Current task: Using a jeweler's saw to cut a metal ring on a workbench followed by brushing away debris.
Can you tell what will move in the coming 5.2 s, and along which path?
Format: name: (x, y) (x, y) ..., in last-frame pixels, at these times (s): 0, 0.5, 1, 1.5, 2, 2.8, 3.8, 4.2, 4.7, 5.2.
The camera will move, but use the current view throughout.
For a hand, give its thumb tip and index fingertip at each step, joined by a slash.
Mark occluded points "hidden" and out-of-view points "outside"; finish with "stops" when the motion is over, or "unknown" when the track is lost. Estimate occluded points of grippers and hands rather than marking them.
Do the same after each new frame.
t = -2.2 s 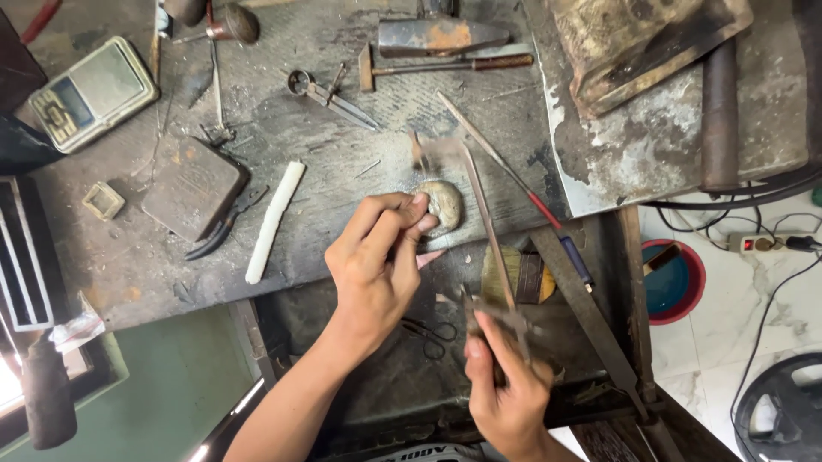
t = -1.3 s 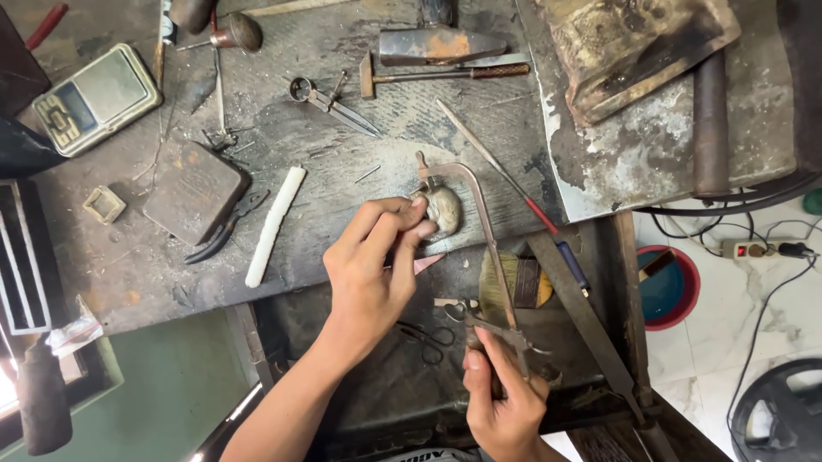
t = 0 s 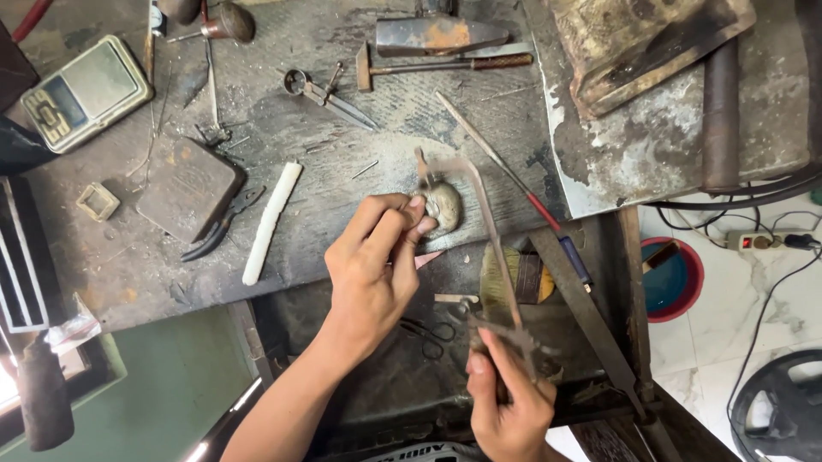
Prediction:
jeweler's saw with wooden handle: (493, 267) (487, 251) (489, 269) (494, 275) (486, 247) (574, 222) (563, 155) (575, 159) (543, 164) (570, 169)
silver metal ring: (424, 212) (424, 211) (425, 212) (425, 210) (425, 212) (421, 213) (469, 247) (479, 247) (463, 267) (442, 269)
left hand: (416, 217)/(414, 235) (419, 216)/(414, 237) (423, 217)/(410, 231) (414, 217)/(417, 224) (414, 217)/(418, 226) (413, 223)/(414, 218) (418, 265)/(430, 251) (435, 279)/(431, 257) (455, 288)/(454, 265) (441, 281)/(438, 265)
right hand: (478, 361)/(485, 333) (467, 346)/(473, 316) (465, 358)/(473, 330) (473, 364)/(480, 336) (468, 342)/(474, 313) (503, 326)/(527, 289) (475, 260)/(514, 214) (483, 263)/(528, 224) (470, 278)/(503, 243) (478, 272)/(513, 235)

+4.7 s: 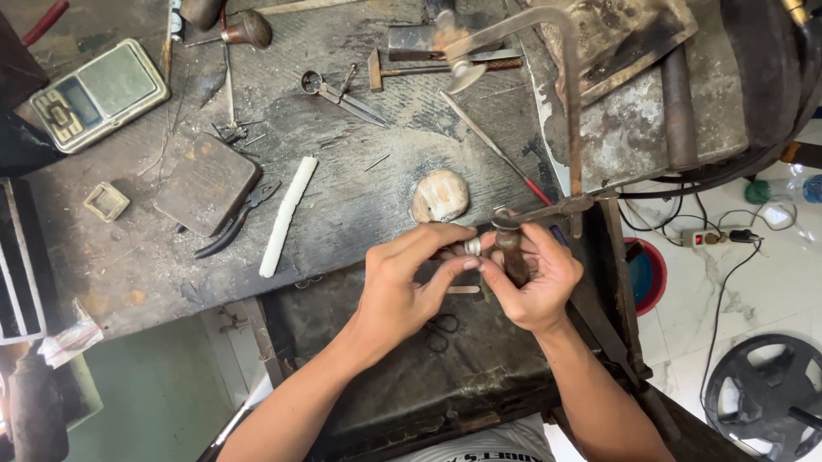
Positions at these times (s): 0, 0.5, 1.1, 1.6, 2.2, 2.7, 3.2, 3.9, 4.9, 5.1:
jeweler's saw with wooden handle: (539, 148) (564, 149) (540, 154) (484, 172) (431, 196) (595, 162) (568, 154) (561, 136) (549, 135) (552, 130)
silver metal ring: (473, 246) (461, 241) (369, 193) (369, 193) (369, 193) (368, 195) (396, 203) stops
white wax stick: (288, 217) (288, 217) (300, 182) (359, 213) (325, 197) (279, 195) stops
left hand: (475, 257)/(474, 235) (466, 246)/(463, 231) (315, 187)/(302, 170) (358, 198)/(367, 181) (326, 186)/(323, 162) (386, 205)/(393, 185) (406, 212)/(394, 190) (404, 207)/(393, 182) (402, 209)/(370, 154) (405, 211)/(390, 180)
right hand: (479, 257)/(508, 221) (487, 249)/(518, 212) (481, 252)/(508, 215) (480, 260)/(497, 225) (474, 264)/(483, 238) (541, 237)/(572, 192) (522, 239)/(547, 194) (523, 239)/(547, 191) (517, 237)/(540, 191) (519, 236)/(540, 190)

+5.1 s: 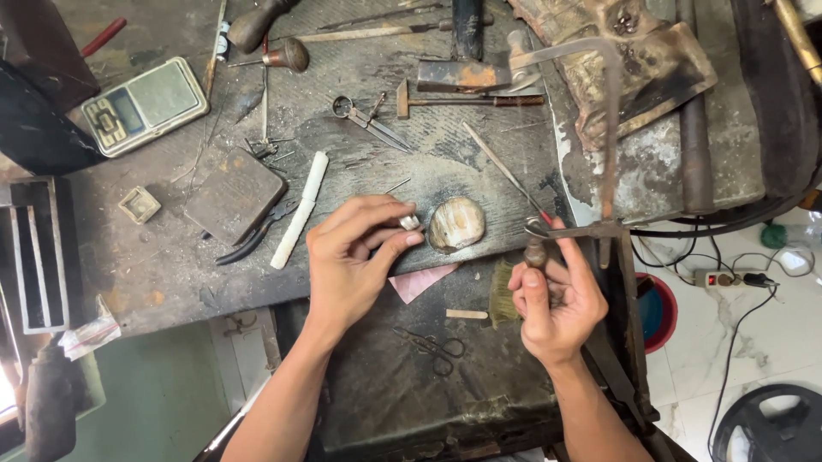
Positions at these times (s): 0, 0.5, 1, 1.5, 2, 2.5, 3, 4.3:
jeweler's saw with wooden handle: (572, 169) (571, 168) (561, 169) (566, 175) (569, 151) (584, 133) stops
silver metal ring: (410, 222) (411, 221) (406, 214) (409, 215) (403, 213) (388, 204) (385, 234) (359, 207)
yellow-handled brush: (505, 293) (505, 293) (505, 293) (505, 293) (505, 293) (505, 293) (506, 320) (494, 297)
left hand: (424, 235)/(411, 205) (418, 234)/(403, 199) (409, 224)/(405, 200) (411, 226)/(407, 200) (405, 226)/(398, 200) (388, 221)/(382, 197) (370, 244)/(395, 221) (346, 223)/(360, 197)
right hand: (532, 268)/(556, 225) (534, 270)/(562, 226) (530, 271)/(565, 222) (554, 249)/(580, 222) (579, 225)/(600, 211) (620, 265)/(606, 264) (501, 324)/(523, 286) (526, 315)/(484, 280)

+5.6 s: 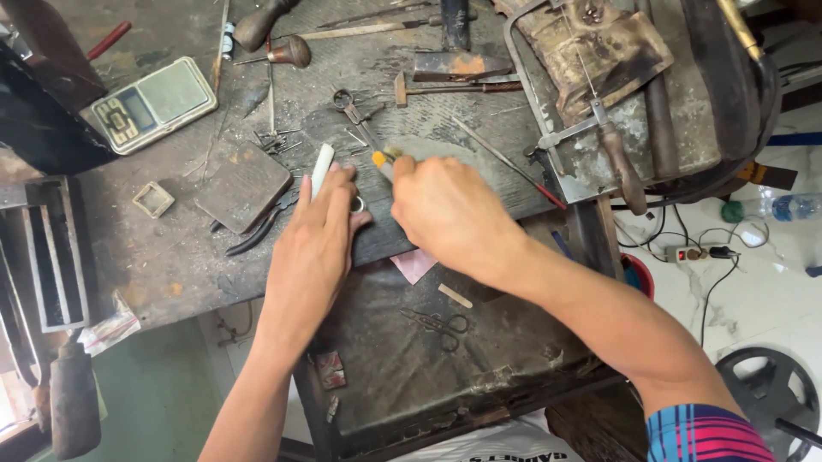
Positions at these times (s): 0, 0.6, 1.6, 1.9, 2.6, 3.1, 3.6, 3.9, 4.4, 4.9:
silver metal ring: (357, 204) hidden (356, 242) (388, 242) (391, 219) (396, 217) (375, 224) (339, 225) (323, 233) (329, 238)
yellow-handled brush: (389, 160) (392, 211) (415, 246) (433, 277) (475, 240) (506, 237) (439, 253) (424, 184) (381, 207) (382, 237)
left hand: (375, 217)/(354, 199) (384, 306)/(400, 285) (365, 246)/(359, 233) (385, 247)/(392, 233) (391, 223)/(392, 209) (404, 222)/(396, 204) (384, 229)/(375, 209) (346, 230)/(335, 213) (330, 235)/(317, 219) (337, 237)/(322, 224)
right hand: (410, 195)/(414, 180) (413, 228)/(410, 220) (431, 258)/(414, 257) (487, 288)/(432, 277) (512, 262)/(461, 246) (522, 262)/(487, 242) (464, 279)/(424, 257) (452, 204)/(423, 176) (409, 232)/(390, 203) (414, 245)/(390, 240)

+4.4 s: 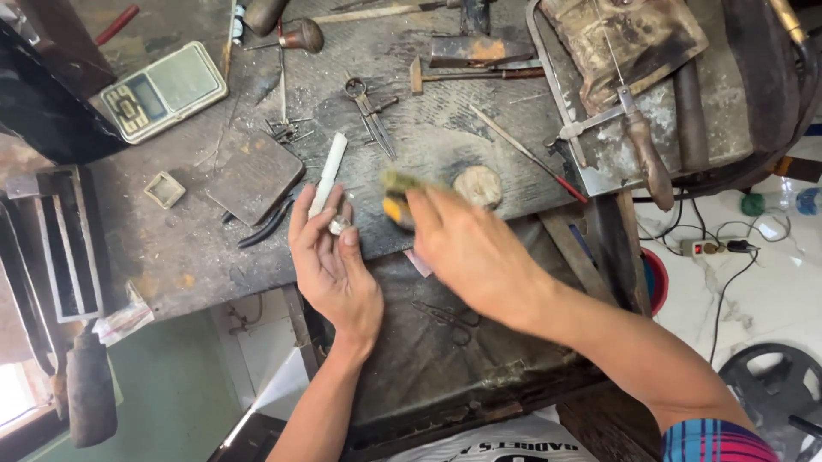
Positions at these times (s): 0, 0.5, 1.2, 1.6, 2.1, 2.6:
silver metal ring: (338, 226) (344, 231) (319, 248) (356, 231) hidden hidden
yellow-handled brush: (398, 200) (399, 230) (404, 282) (456, 258) (489, 290) (505, 286)
left hand: (346, 229)/(332, 212) (352, 230)/(337, 216) (326, 250)/(315, 234) (360, 237)/(346, 217) (431, 291)/(429, 303) (464, 293)/(466, 288)
right hand: (426, 226)/(406, 196) (431, 239)/(406, 233) (446, 272)/(401, 278) (500, 268)/(451, 260) (484, 297)/(498, 294) (503, 295)/(514, 282)

